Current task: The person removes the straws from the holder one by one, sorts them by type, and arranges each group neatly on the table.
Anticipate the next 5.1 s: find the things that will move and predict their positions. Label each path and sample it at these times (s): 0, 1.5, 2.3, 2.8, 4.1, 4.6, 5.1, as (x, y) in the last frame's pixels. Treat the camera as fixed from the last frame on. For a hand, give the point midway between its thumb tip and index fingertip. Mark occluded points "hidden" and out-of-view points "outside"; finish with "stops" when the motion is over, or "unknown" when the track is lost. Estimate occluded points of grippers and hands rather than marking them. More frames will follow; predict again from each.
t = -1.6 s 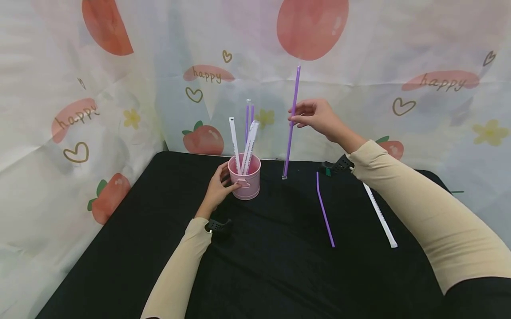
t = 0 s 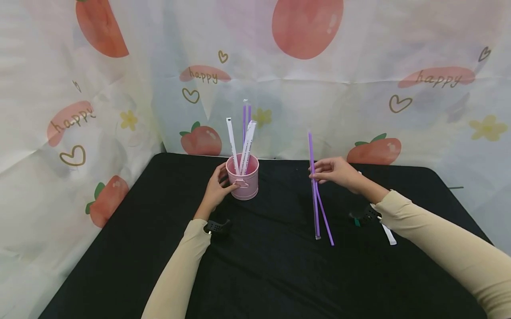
purple straw in clear wrapper: (314, 186) (312, 200) (311, 203) stops
right hand: (319, 173) (319, 186) (317, 188) (316, 190) (314, 194) (318, 192) (318, 194)

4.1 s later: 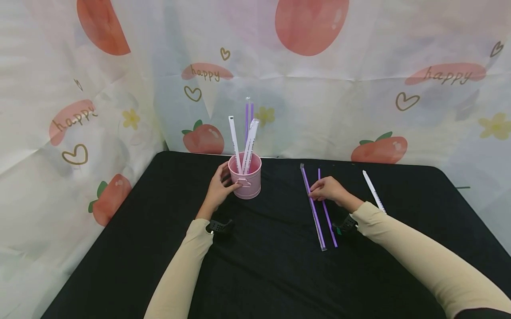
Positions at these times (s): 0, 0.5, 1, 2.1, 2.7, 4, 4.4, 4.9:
purple straw in clear wrapper: (312, 206) (317, 204) (317, 206) (321, 211) stops
right hand: (318, 194) (322, 192) (322, 194) (325, 185) (319, 171) (293, 147) (284, 144) (274, 146)

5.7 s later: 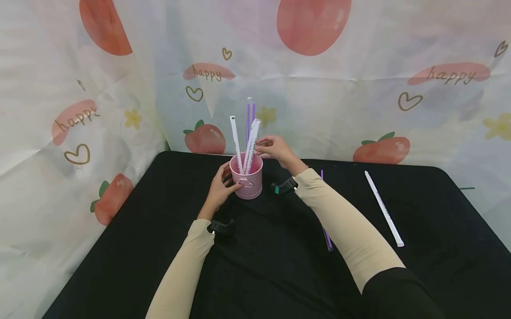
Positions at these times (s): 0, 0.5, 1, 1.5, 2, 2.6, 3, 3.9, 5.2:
white paper-wrapped straw: (253, 148) (253, 149) (253, 150) (257, 150) (257, 148) (261, 144) (263, 140) (272, 131) (293, 134)
right hand: (265, 147) (263, 148) (263, 148) (262, 148) (263, 144) (267, 138) (269, 132) (280, 117) (298, 118)

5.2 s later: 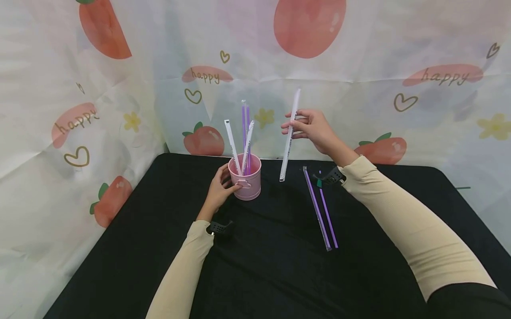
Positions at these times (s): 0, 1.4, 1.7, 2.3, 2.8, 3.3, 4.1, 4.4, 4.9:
white paper-wrapped straw: (290, 135) (326, 169) (337, 174) (364, 179) (380, 183) (394, 188) (400, 195) stops
right hand: (295, 120) (329, 152) (339, 158) (364, 163) (382, 168) (394, 171) (398, 177) stops

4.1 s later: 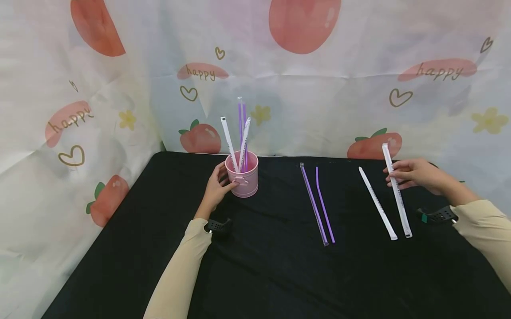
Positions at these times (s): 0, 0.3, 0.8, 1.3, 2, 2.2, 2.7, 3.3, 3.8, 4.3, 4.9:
white paper-wrapped straw: (396, 191) (396, 192) (395, 192) (391, 193) (391, 196) (390, 197) (389, 198) stops
right hand: (393, 173) (394, 173) (392, 172) (390, 174) (388, 178) (388, 178) (386, 181) (386, 184) (384, 185) (385, 185) (391, 183)

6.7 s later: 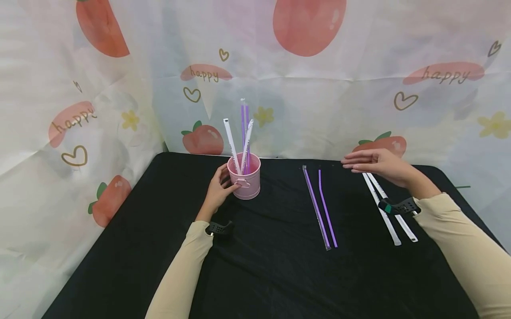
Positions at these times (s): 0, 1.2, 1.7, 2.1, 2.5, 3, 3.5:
right hand: (357, 161) (309, 145) (293, 141) (282, 140) (269, 142) (259, 147) (252, 150)

